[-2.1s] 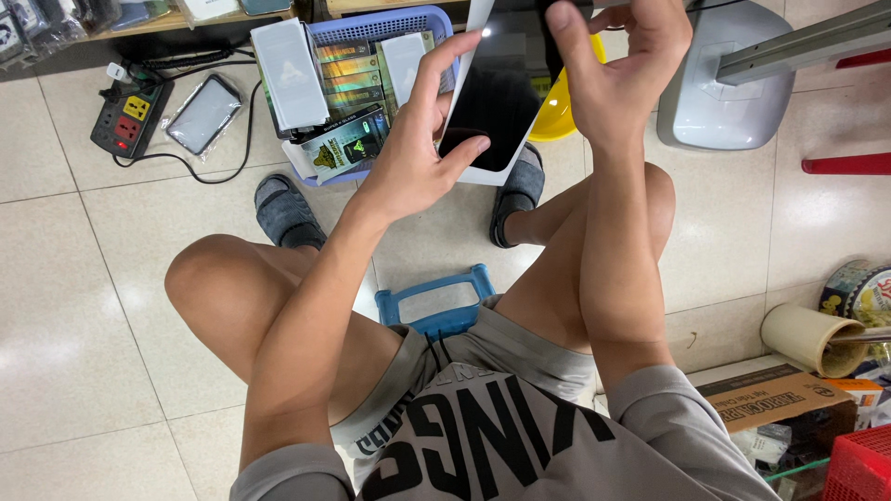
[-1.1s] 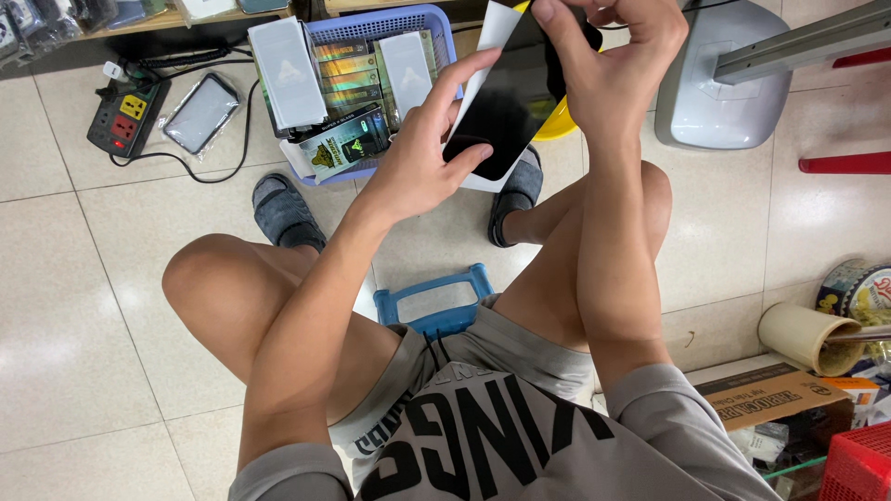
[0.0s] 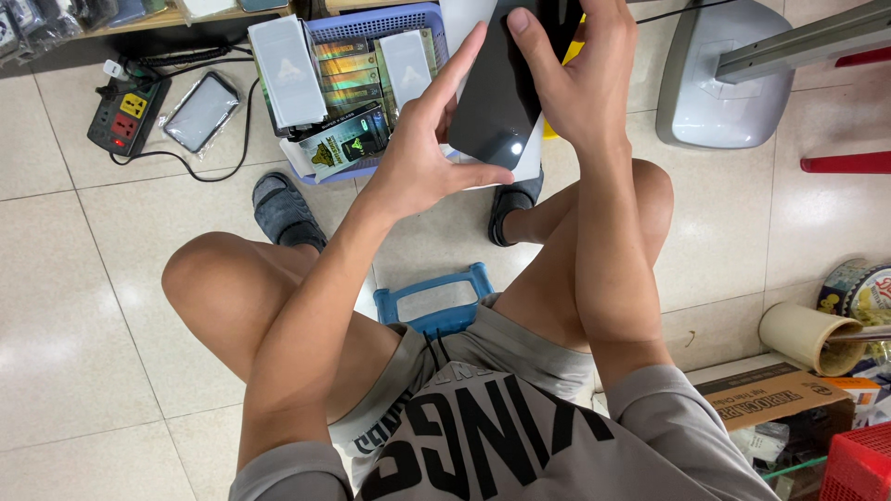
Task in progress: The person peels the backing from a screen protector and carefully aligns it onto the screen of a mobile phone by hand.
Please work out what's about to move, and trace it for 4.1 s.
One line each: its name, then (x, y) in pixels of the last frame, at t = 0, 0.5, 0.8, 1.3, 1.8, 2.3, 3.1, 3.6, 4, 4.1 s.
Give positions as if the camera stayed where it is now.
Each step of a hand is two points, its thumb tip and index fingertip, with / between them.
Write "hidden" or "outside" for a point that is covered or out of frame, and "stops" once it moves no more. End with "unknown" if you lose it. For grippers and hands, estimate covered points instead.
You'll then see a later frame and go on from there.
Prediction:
black Super Glass screen protector: (512, 72) (493, 59) (497, 59) (504, 62) (527, 61) (541, 71) (541, 65) (562, 69) (549, 73) (548, 73)
white paper sleeve: (459, 56) (446, 36) (450, 32) (452, 38) (469, 44) (497, 60) (472, 54) (476, 99) (478, 131) (474, 130)
left hand: (523, 176)/(482, 29) (516, 149)/(462, 18) (512, 147)/(471, 26) (505, 150)/(471, 32) (513, 159)/(488, 50) (514, 174)/(502, 65) (472, 126)/(474, 42) (490, 140)/(499, 79) (518, 182)/(518, 102) (519, 180)/(517, 101)
right hand: (519, 10)/(546, 18) (442, 134)/outside (436, 133)/outside (435, 116)/outside (490, 50)/(557, 9) outside/(604, 2) outside outside outside outside

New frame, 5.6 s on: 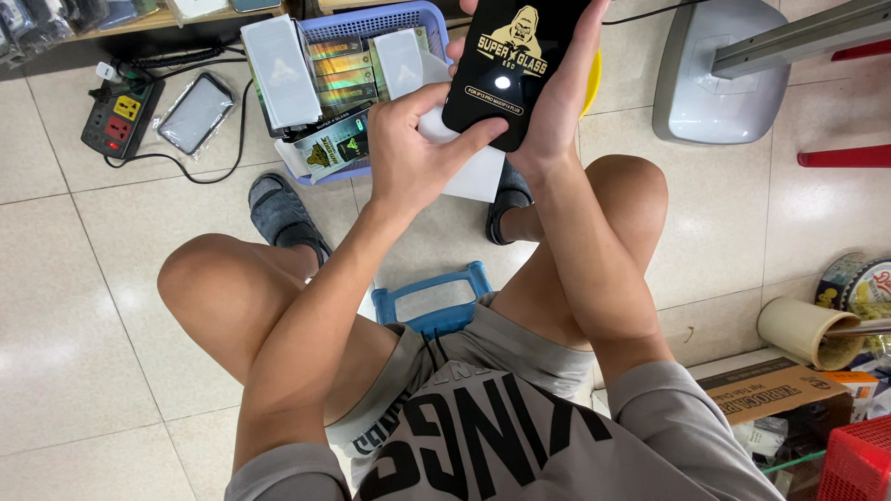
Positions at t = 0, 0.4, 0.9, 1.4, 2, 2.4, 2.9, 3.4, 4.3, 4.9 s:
black Super Glass screen protector: (511, 53) (517, 49) (509, 57) (503, 59) (499, 60) (499, 63) (497, 67) (495, 66) (487, 69) (483, 70)
left hand: (506, 119)/(452, 130) (459, 94)/(444, 141) (449, 94)/(434, 142) (449, 91)/(432, 143) (448, 87)/(431, 144) (449, 86)/(433, 141) (445, 84)/(428, 137) (437, 83)/(455, 125) (428, 76)/(457, 54) (424, 74)/(467, 87)
right hand: (600, 8)/(466, 8) outside/(475, 10) (578, 2)/(463, 9) (552, 6)/(466, 7) (539, 14)/(459, 23) (554, 3)/(460, 22) (564, 4)/(457, 21) (567, 8)/(452, 22) (548, 18)/(446, 26) (549, 26)/(442, 23)

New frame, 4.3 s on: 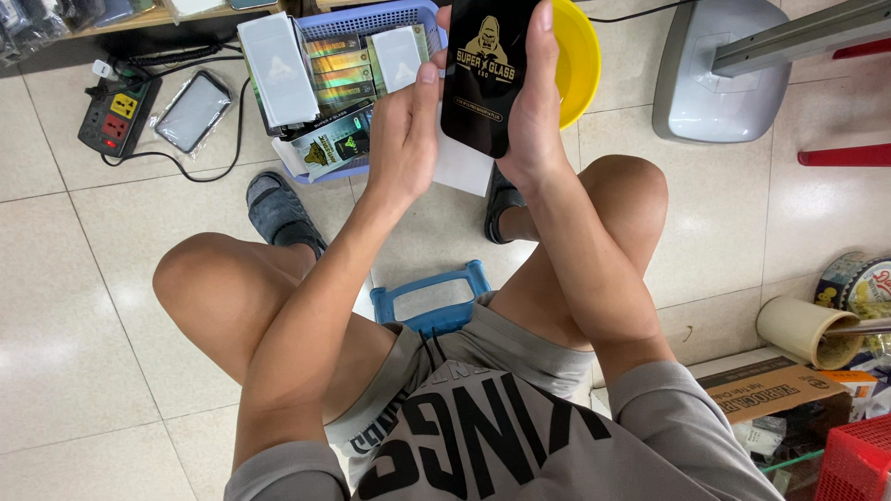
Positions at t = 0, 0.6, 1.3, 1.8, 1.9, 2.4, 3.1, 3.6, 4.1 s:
black Super Glass screen protector: (486, 67) (482, 67) (532, 42) (601, 15) (618, 11) (561, 37) (506, 46) (506, 70) (449, 37)
white paper sleeve: (459, 156) (455, 154) (438, 82) (454, 86) (461, 92) (470, 118) (479, 133) (474, 138) (436, 118)
left hand: (427, 73)/(456, 51) (423, 72)/(467, 84) (450, 78)/(399, 29) (453, 85)/(455, 86) (459, 90)/(463, 96) (478, 111)/(446, 139) (475, 108)/(481, 132) (481, 107)/(485, 127) (440, 63)/(445, 87)
right hand: (548, 15)/(444, 22) (548, 23)/(441, 19) outside outside outside outside outside outside (487, 34)/(445, 30)

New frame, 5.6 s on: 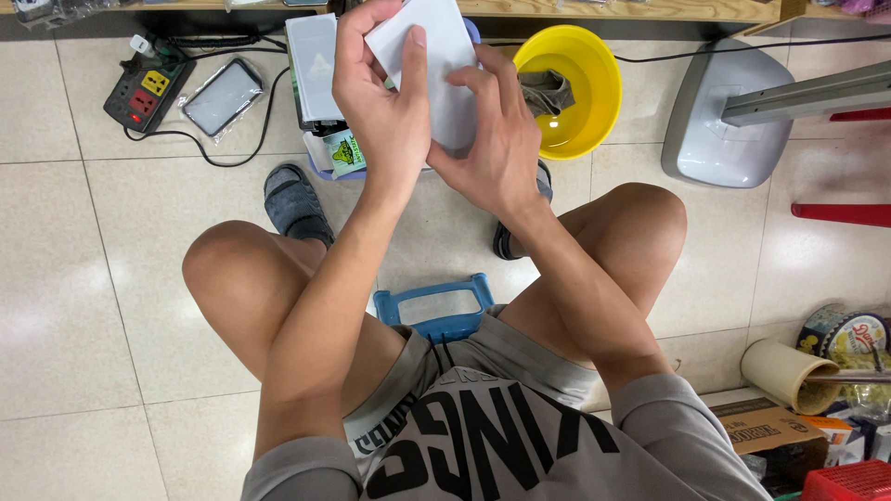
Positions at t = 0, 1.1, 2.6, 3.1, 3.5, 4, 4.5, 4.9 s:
white paper sleeve: (316, 67) (316, 67) (316, 67) (316, 67) (317, 72) (349, 35) outside (424, 66)
left hand: (412, 28)/(398, 12) (537, 149)/(535, 136) (553, 163)/(553, 155) (554, 159)/(554, 156) (556, 161)/(554, 155) (535, 134)/(534, 130) (409, 34)/outside (416, 32)/(427, 46)
right hand: (423, 139)/(456, 81) (424, 104)/(450, 89) (425, 105)/(451, 82) (406, 77)/(432, 55) (332, 92)/(360, 96) (373, 47)/(375, 47) (448, 24)/(460, 23) (470, 133)/(467, 112)

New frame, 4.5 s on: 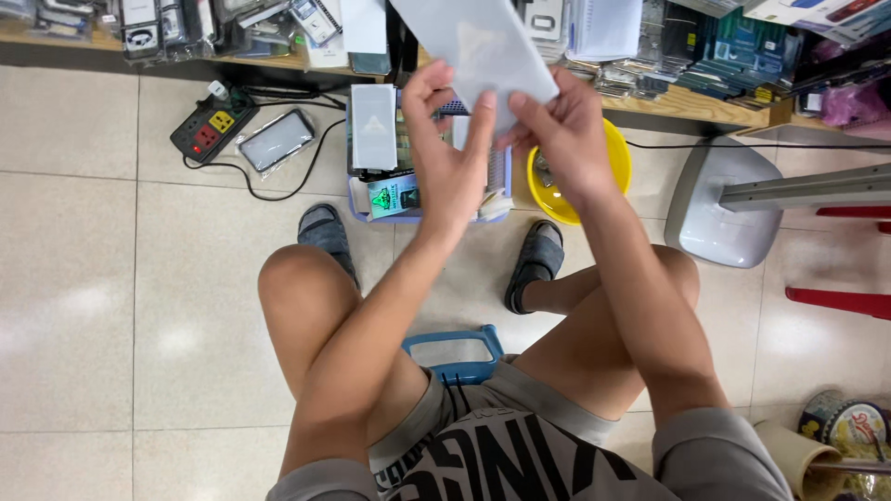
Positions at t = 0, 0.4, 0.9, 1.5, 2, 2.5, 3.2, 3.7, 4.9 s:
white paper sleeve: (473, 45) (491, 125) (496, 117) (505, 123) (549, 182) (561, 199) (533, 163) (572, 168) (552, 126)
black Super Glass screen protector: hidden hidden hidden (491, 41) (574, 110) (609, 132) (656, 124) (594, 136) (544, 153)
left hand: (488, 100)/(444, 69) (486, 99)/(489, 111) (494, 89)/(487, 82) (504, 106)/(497, 93) (555, 167)/(556, 153) (567, 196)/(564, 177) (530, 156)/(508, 93) (594, 201)/(576, 138) (576, 193)/(548, 89)
right hand: (509, 96)/(516, 97) (515, 185)/(511, 168) (495, 208)/(500, 185) (495, 198)/(494, 186) (608, 114)/(583, 115) (649, 104)/(632, 112) (683, 107)/(689, 84) (614, 119)/(628, 89) (552, 147)/(544, 117)

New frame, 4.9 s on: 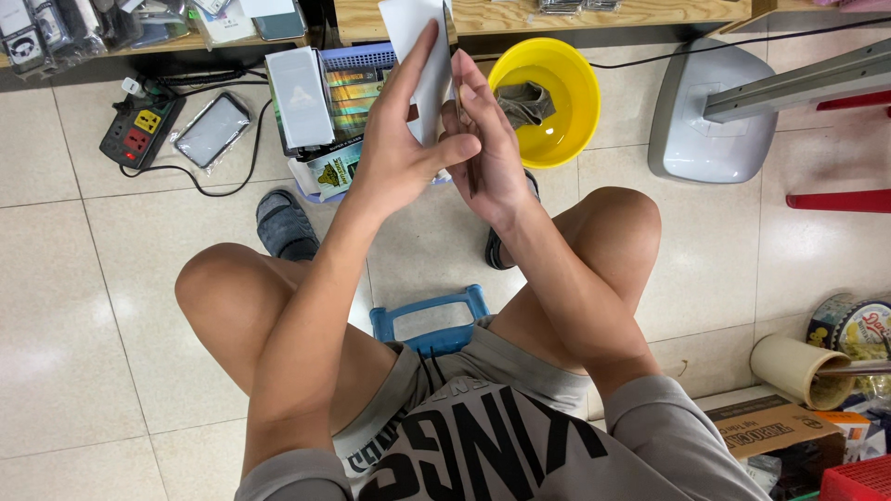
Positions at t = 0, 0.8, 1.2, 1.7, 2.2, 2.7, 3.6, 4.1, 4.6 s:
white paper sleeve: (420, 72) (423, 90) (449, 85) (458, 74) (467, 74) (464, 77) (467, 69) (476, 72) hidden
black Super Glass screen protector: (462, 100) (438, 142) (436, 131) (411, 131) (403, 114) (397, 105) (395, 112) (348, 95) (335, 102)
left hand: (478, 145)/(432, 24) (398, 56)/(430, 59) (394, 52)/(448, 77) (350, 48)/(434, 49) (334, 35)/(406, 58) (325, 44)/(452, 54) (324, 37)/(434, 51) (256, 46)/(354, 40) (243, 46)/(341, 53)
right hand: (465, 91)/(458, 57) (438, 125)/(432, 106) (442, 119)/(438, 77) (440, 120)/(426, 109) (455, 121)/(431, 105) (473, 118)/(422, 103) (485, 108)/(467, 104) (496, 52)/(501, 46) (403, 118)/(408, 95)

